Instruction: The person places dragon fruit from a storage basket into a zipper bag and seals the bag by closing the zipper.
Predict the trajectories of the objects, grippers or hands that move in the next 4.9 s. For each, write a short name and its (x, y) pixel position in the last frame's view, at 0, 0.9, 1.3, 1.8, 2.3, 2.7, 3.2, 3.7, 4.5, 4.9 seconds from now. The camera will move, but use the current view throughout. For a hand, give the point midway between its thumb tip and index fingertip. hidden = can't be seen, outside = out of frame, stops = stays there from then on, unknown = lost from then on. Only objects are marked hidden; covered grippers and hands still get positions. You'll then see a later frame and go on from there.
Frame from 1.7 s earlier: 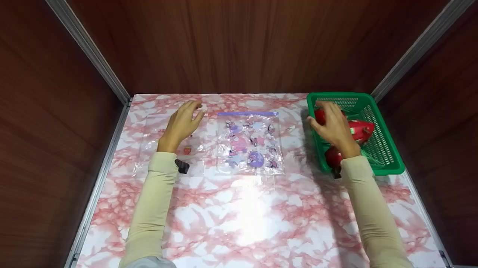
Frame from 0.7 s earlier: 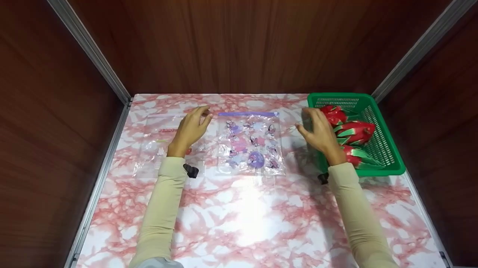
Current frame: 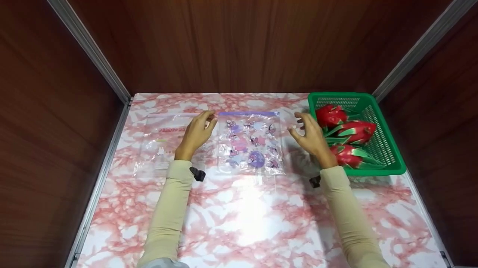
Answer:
left hand: (221, 113) (223, 124) (223, 130) (224, 135) (225, 139) (222, 141) (221, 144) (223, 143) (226, 136) (226, 135)
right hand: (295, 119) (288, 129) (286, 134) (286, 138) (287, 140) stops

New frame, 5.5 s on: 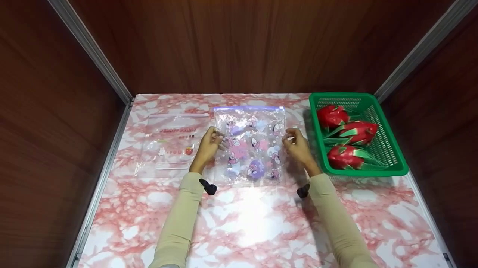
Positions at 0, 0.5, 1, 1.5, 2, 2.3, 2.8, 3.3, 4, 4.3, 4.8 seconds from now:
clear cartoon-print bag with purple zipper: (249, 146) (251, 145) (254, 144) (253, 144) (253, 141) (251, 140) (250, 140) (251, 137) (252, 131) (256, 127) (254, 127)
left hand: (226, 133) (226, 132) (228, 129) (230, 126) (229, 117) (228, 112) (231, 113) (250, 119) (266, 120) (268, 122) (266, 115)
right hand: (288, 133) (292, 120) (295, 115) (293, 114) (291, 118) (290, 122) (287, 122) (286, 120) (285, 118) (280, 122) (272, 127)

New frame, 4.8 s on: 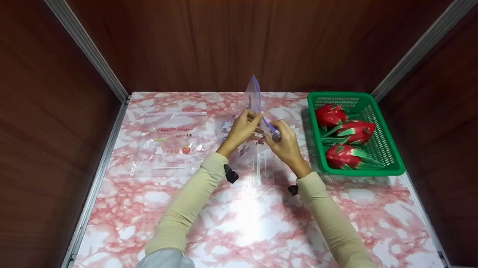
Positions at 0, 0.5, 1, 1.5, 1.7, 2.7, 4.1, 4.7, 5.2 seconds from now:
clear cartoon-print bag with purple zipper: (252, 127) (250, 128) (250, 129) (249, 129) (249, 130) (252, 134) stops
left hand: (265, 114) (261, 116) (260, 116) (258, 117) (260, 119) (268, 128) (252, 122) (243, 121) (240, 120)
right hand: (270, 127) (265, 131) (267, 134) (263, 128) (266, 124) (266, 121) (276, 122) (285, 120) (287, 120)

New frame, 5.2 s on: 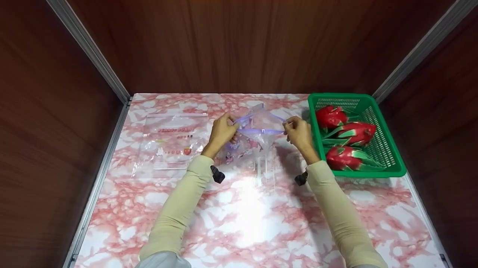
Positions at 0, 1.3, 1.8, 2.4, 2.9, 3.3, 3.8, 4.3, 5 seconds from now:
right hand: (287, 121) (285, 118) (297, 116) (314, 110) (323, 108) (328, 108) (332, 107) (337, 110) (333, 114)

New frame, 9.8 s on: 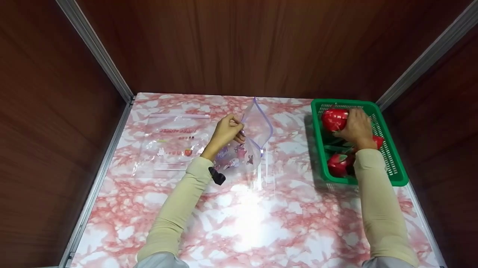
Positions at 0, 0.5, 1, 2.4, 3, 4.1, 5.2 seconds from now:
red dragon fruit: (338, 120) (340, 118) (337, 117) (339, 107) (337, 107) (330, 107) (316, 107)
right hand: (345, 120) (346, 118) (343, 118) (345, 108) (344, 109) (337, 108) (323, 106)

